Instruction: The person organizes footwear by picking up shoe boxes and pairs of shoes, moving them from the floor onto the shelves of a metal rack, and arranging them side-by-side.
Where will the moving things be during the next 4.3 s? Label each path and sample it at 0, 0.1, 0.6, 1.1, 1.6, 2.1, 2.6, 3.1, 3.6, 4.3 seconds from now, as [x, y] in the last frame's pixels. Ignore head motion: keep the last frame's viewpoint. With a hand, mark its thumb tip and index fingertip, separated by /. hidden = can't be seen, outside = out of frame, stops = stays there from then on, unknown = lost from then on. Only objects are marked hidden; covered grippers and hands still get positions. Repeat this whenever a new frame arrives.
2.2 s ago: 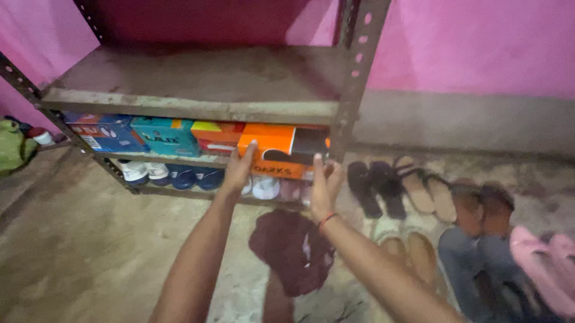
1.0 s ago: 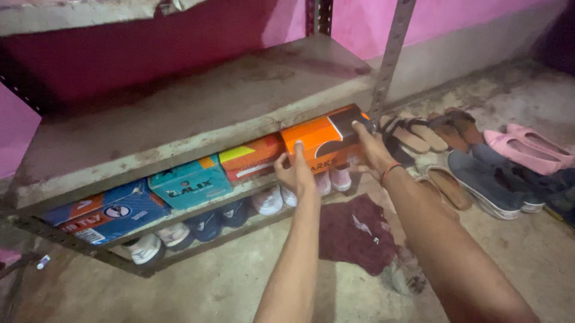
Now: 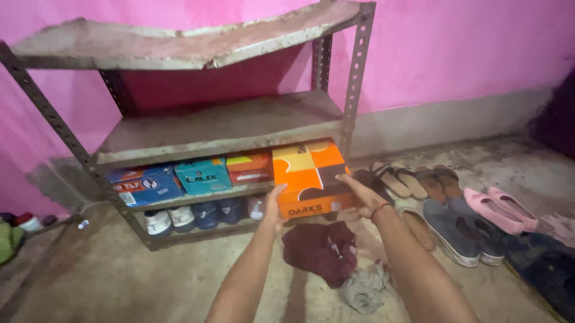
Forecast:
orange Darks shoe box: [312, 179] [312, 181] [317, 185] [320, 192] [320, 198] [331, 208] [362, 218] [410, 223] [451, 227] [506, 296]
left hand: [285, 183]/[293, 183] [283, 189]/[289, 188] [289, 201]/[288, 192] [290, 214]/[291, 206] [280, 210]/[290, 213] [291, 210]/[302, 218] [323, 226]/[330, 219] [363, 228]/[370, 229] [401, 226]/[405, 230] [447, 268]/[453, 283]
right hand: [341, 178]/[337, 179] [340, 179]/[338, 180] [365, 170]/[349, 190] [348, 180]/[337, 192] [352, 192]/[342, 195] [368, 210]/[361, 209] [416, 199]/[391, 201] [466, 196]/[435, 195] [502, 217]/[476, 213] [566, 305]/[533, 294]

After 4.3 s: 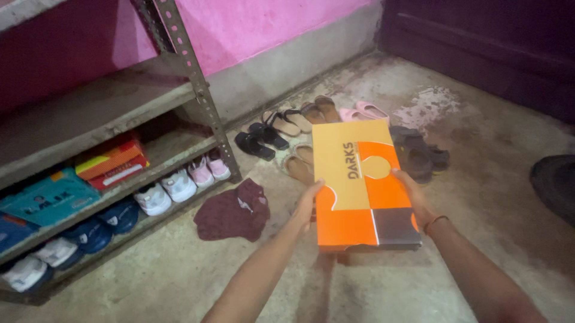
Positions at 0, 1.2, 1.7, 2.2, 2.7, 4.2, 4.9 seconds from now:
orange Darks shoe box: [364, 184] [456, 204] [496, 223] [509, 232] [497, 225] [473, 221] [473, 221]
left hand: [321, 182]/[332, 191] [395, 196]/[403, 204] [431, 210]/[439, 220] [447, 222]/[457, 226] [440, 223]/[450, 226] [362, 117]/[351, 108] [200, 158]/[182, 132]
right hand: [396, 173]/[381, 175] [481, 190]/[455, 191] [521, 213]/[494, 213] [530, 223]/[506, 225] [519, 218]/[499, 221] [420, 129]/[433, 99] [250, 153]/[251, 120]

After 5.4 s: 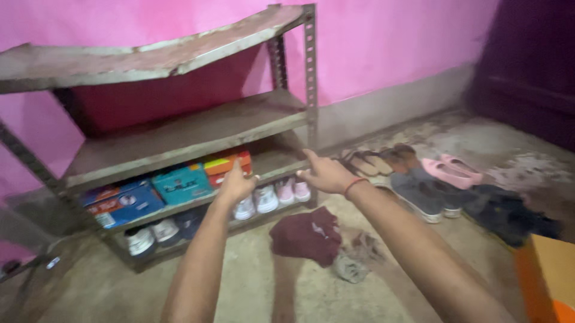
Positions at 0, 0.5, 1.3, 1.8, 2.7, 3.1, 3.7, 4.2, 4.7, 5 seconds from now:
left hand: [257, 179]/[239, 159] [231, 185]/[215, 171] [244, 167]/[234, 163] [222, 177]/[207, 170] [232, 189]/[212, 172] [234, 189]/[212, 166] [233, 193]/[209, 166] [227, 181]/[210, 167] [228, 184]/[205, 174] [230, 180]/[205, 175]
right hand: [300, 174]/[307, 148] [268, 182]/[275, 160] [256, 178]/[263, 160] [241, 173]/[248, 158] [244, 177]/[247, 158] [243, 181]/[243, 161] [246, 179]/[246, 167] [250, 170]/[242, 158] [254, 172]/[243, 161] [251, 175]/[248, 159]

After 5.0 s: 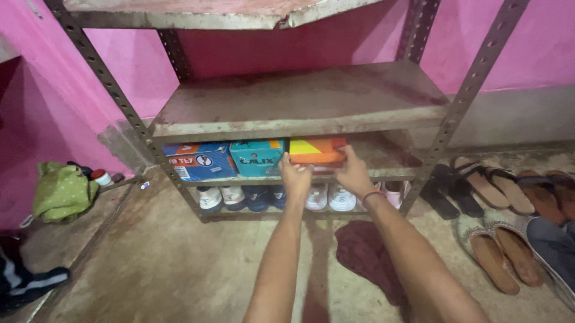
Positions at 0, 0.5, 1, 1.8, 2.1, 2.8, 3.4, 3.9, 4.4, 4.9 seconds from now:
red and yellow shoe box: [317, 153] [325, 154] [322, 156] [355, 155] stops
teal Calix shoe box: [258, 158] [258, 158] [258, 158] [258, 158] [258, 158] [253, 156] [284, 155] [293, 155] stops
left hand: [311, 166]/[285, 152] [311, 168]/[293, 154] [301, 174]/[283, 156] [346, 175]/[324, 153] [320, 173]/[302, 152] [260, 175]/[231, 150] [286, 175]/[255, 150] [256, 178]/[243, 158] [222, 181]/[197, 159] [227, 175]/[202, 154]
right hand: [337, 168]/[339, 148] [350, 163]/[350, 146] [330, 171]/[337, 144] [375, 168]/[379, 144] [370, 168]/[368, 142] [273, 165]/[274, 142] [303, 158]/[304, 143] [285, 180]/[278, 160] [235, 174]/[218, 152] [229, 161]/[227, 156]

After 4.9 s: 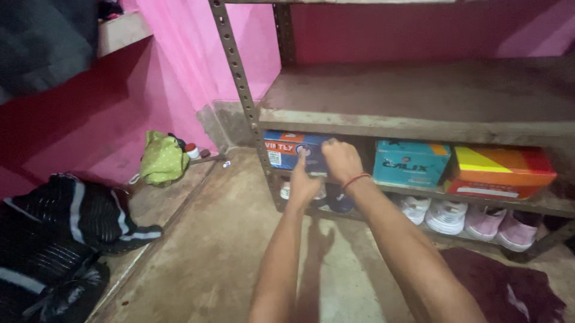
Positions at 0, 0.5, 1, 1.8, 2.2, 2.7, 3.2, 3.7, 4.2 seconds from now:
blue Vintex shoe box: [299, 153] [320, 153] [325, 158] [333, 169] [335, 172] [328, 185] [331, 211] [345, 233] [405, 272]
left hand: [326, 172]/[303, 147] [308, 168]/[285, 148] [322, 165]/[291, 150] [286, 165]/[291, 178] [295, 175]/[299, 174] [279, 176]/[304, 183] [283, 203]/[307, 201] [301, 211]/[309, 202] [349, 237]/[349, 222]
right hand: [331, 158]/[329, 153] [362, 167]/[358, 153] [358, 175]/[353, 157] [379, 181]/[378, 174] [377, 160]/[376, 184] [372, 183]/[369, 183] [375, 224]/[369, 207] [394, 246]/[384, 224] [484, 293]/[451, 262]

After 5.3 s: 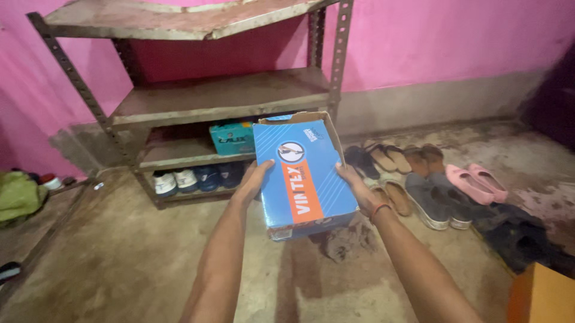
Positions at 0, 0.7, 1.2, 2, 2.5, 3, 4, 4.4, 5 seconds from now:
blue Vintex shoe box: [304, 175] [376, 165] [404, 167] [455, 191] [498, 228] [550, 271] outside outside outside
left hand: [271, 161]/[270, 159] [339, 147]/[341, 146] [366, 145]/[365, 139] [417, 166]/[412, 154] [464, 200]/[457, 194] [513, 239]/[499, 223] [541, 308]/[538, 314] [541, 318]/[533, 313] [521, 268]/[505, 257]
right hand: [340, 165]/[333, 166] [414, 155]/[409, 157] [446, 164]/[439, 159] [509, 196]/[500, 181] [553, 233]/[536, 236] outside outside outside outside

